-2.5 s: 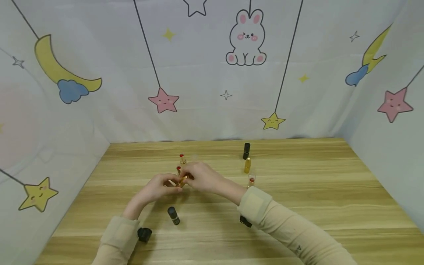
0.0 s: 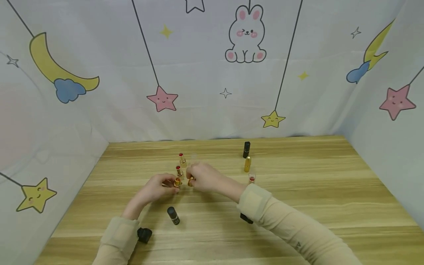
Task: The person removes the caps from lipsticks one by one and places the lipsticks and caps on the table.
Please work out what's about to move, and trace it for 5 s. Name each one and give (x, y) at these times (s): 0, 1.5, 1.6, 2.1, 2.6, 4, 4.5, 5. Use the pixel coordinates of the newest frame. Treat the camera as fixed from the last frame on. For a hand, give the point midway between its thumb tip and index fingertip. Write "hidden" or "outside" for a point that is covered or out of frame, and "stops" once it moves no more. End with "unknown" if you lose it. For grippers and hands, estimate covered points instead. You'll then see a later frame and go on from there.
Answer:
gold lipstick cap: (191, 181) (191, 186) (191, 186) (191, 187) hidden hidden (196, 189) (196, 189)
black and pink lipstick base: (176, 220) (176, 220) (176, 220) (176, 220) (176, 220) (176, 220) (170, 219) (165, 219)
left hand: (177, 185) (176, 189) (176, 189) (176, 189) (176, 187) (166, 212) (173, 215) (175, 216)
right hand: (187, 180) (191, 188) (191, 188) (191, 188) (187, 186) (165, 209) stops

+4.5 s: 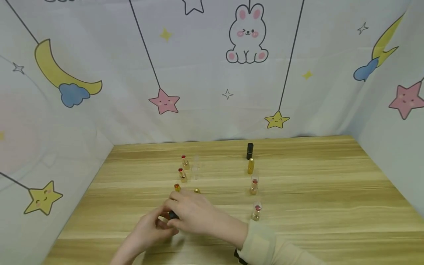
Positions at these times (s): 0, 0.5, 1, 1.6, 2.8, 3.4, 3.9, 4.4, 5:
black and pink lipstick base: (172, 222) (167, 221) (166, 222) (168, 221) (169, 222) (170, 224) (166, 224) (163, 219) (167, 217)
black lipstick cap: (172, 215) (171, 215) (170, 216) (172, 215) (181, 214) (181, 215) (184, 213) (189, 208) (191, 211)
left hand: (175, 218) (177, 219) (177, 219) (178, 219) (174, 220) (174, 222) (168, 223) (165, 221) (170, 219)
right hand: (164, 215) (165, 215) (167, 215) (169, 215) (177, 213) (178, 216) (180, 211) (183, 207) (184, 208)

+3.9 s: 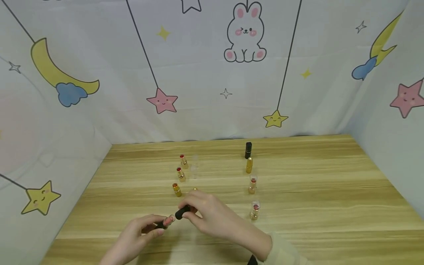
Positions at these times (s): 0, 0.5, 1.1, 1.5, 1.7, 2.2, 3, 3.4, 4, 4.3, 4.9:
black and pink lipstick base: (164, 223) (162, 219) (166, 217) (167, 215) (168, 214) stops
left hand: (166, 223) (163, 220) (168, 219) (169, 218) (169, 216) (169, 214) (168, 214) (168, 214) (167, 214) (167, 215) (169, 211)

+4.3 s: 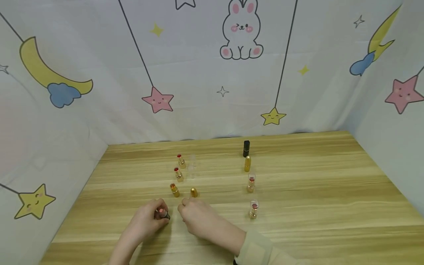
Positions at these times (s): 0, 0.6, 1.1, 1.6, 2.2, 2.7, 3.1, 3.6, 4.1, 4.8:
left hand: (165, 216) (166, 212) (160, 204) (176, 184) (216, 167) (230, 157) (237, 152) (237, 150) (239, 150) (243, 152)
right hand: (181, 215) (181, 212) (183, 202) (201, 174) (228, 154) (244, 144) (244, 143) (240, 143) stops

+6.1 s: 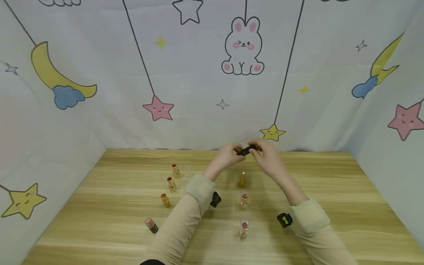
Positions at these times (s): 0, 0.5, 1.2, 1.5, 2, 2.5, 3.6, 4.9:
black and gold lipstick base: (241, 153) (246, 152) (246, 156) (245, 157) (245, 159) (245, 159) (247, 160) (240, 155)
black lipstick cap: (252, 148) (259, 149) (259, 154) (257, 154) (257, 155) (258, 156) (262, 154) (265, 157)
right hand: (244, 147) (255, 147) (255, 150) (254, 152) (254, 152) (254, 152) (260, 150) (261, 154)

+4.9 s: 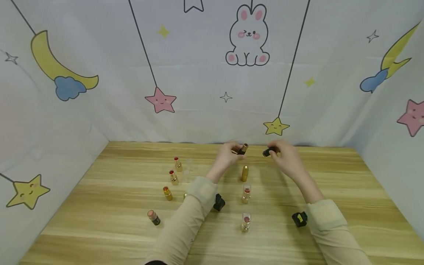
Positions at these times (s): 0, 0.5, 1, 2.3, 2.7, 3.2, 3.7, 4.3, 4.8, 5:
black and gold lipstick base: (243, 149) (245, 154) (246, 158) (244, 162) stops
black lipstick cap: (268, 152) (268, 157) (265, 160) (263, 164) (263, 164) (262, 165) (262, 165) hidden hidden hidden
left hand: (240, 152) (242, 158) (241, 162) (237, 165) (238, 164) (237, 166) (236, 170) (241, 176) stops
right hand: (264, 149) (262, 155) (257, 158) (255, 162) (255, 160) (252, 156) (243, 161) (239, 167) (238, 169) (237, 170)

